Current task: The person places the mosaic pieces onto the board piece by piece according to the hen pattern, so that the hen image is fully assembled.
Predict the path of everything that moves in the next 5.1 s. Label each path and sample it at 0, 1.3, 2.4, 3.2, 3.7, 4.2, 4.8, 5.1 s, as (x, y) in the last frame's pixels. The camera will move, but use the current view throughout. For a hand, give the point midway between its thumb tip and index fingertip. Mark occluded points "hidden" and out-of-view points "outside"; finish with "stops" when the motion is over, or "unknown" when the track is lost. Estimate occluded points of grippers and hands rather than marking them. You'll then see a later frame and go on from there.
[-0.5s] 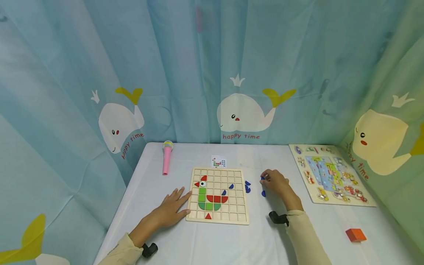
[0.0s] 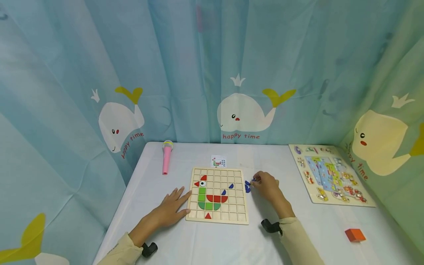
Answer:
blue semicircle mosaic piece: (254, 180) (231, 193) stops
blue semicircle mosaic piece: hidden (268, 184) (269, 183) (264, 182) (240, 194) (232, 200) stops
right hand: (261, 182) (241, 192) (280, 184) (272, 184) (248, 196) (240, 202) (243, 198) (255, 184)

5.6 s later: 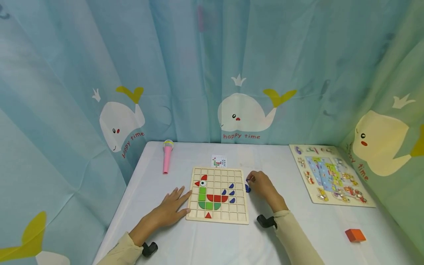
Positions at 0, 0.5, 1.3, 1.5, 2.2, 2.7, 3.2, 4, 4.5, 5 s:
blue semicircle mosaic piece: (248, 181) (250, 181) (248, 179) (241, 179) (239, 185) stops
blue semicircle mosaic piece: (246, 187) (246, 187) (246, 187) hidden hidden hidden (247, 187) (252, 182) stops
right hand: (257, 182) (259, 181) (257, 182) (250, 182) (248, 188) (253, 188) (257, 187) (260, 186) (265, 182) (264, 184)

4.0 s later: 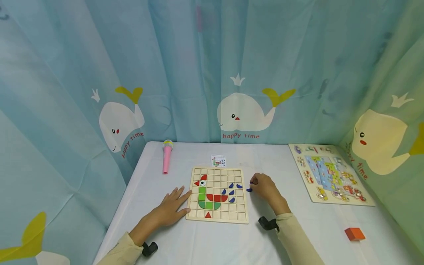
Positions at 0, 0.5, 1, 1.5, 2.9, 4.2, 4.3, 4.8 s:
blue semicircle mosaic piece: (252, 182) (255, 181) (254, 180) (248, 182) (239, 193) stops
blue semicircle mosaic piece: (249, 190) (249, 190) (249, 190) (249, 190) (249, 190) (250, 194) (249, 195) (239, 198)
right hand: (259, 185) (265, 181) (264, 184) (258, 185) (258, 191) (259, 197) (258, 198) (247, 202)

